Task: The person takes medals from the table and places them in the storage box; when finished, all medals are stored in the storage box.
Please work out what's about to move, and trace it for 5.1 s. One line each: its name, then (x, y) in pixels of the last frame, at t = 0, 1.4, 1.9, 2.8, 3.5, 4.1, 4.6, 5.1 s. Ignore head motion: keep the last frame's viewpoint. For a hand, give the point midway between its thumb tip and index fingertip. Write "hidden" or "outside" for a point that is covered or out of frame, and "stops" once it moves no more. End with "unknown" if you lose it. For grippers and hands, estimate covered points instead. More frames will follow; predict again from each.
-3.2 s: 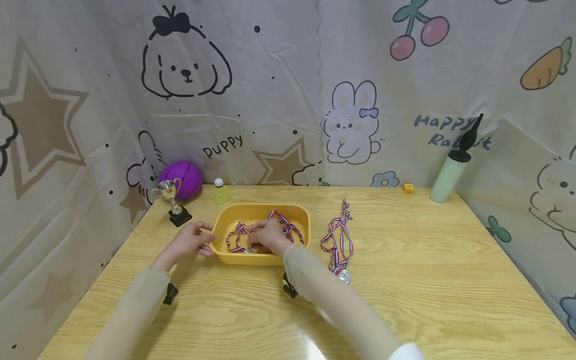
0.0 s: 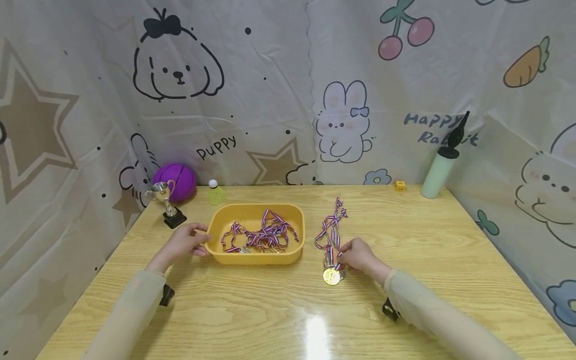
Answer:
gold medal with striped ribbon: (331, 275) (342, 250) (333, 229) (276, 216) (252, 240) (256, 244) stops
right hand: (337, 256) (344, 231) (337, 208) (280, 193) (255, 218) (259, 224) (279, 216) (319, 214)

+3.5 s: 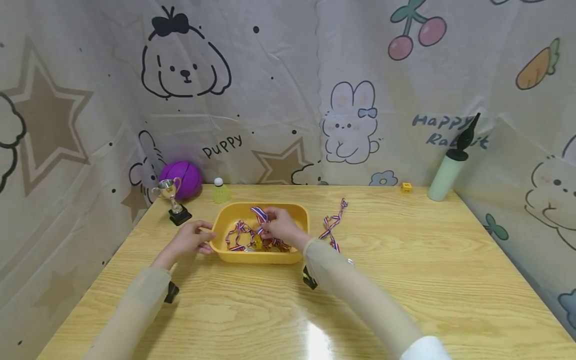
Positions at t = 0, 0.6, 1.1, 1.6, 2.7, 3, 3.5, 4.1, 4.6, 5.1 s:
silver medal with striped ribbon: (349, 261) (349, 261) (349, 261) (349, 261) (350, 267) (348, 266) (348, 263) (348, 262) (343, 245) (333, 224)
right hand: (261, 218) (265, 224) (285, 217) (325, 215) (333, 253) (335, 252) (338, 249) (340, 243) (340, 234) (331, 208)

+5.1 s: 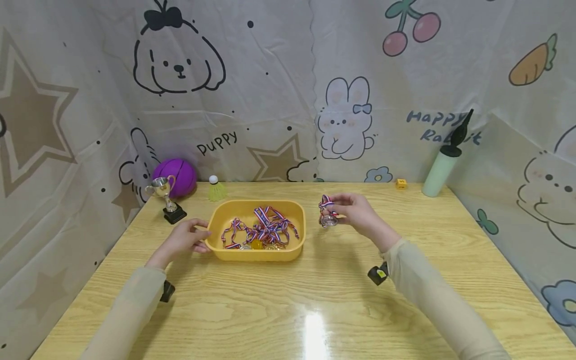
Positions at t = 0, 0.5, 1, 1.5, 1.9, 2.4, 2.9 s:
silver medal with striped ribbon: (328, 219) (314, 195) (297, 172) (282, 210) (277, 236) stops
right hand: (326, 204) (313, 176) (296, 153) (279, 192) (272, 217) (271, 220) (285, 213)

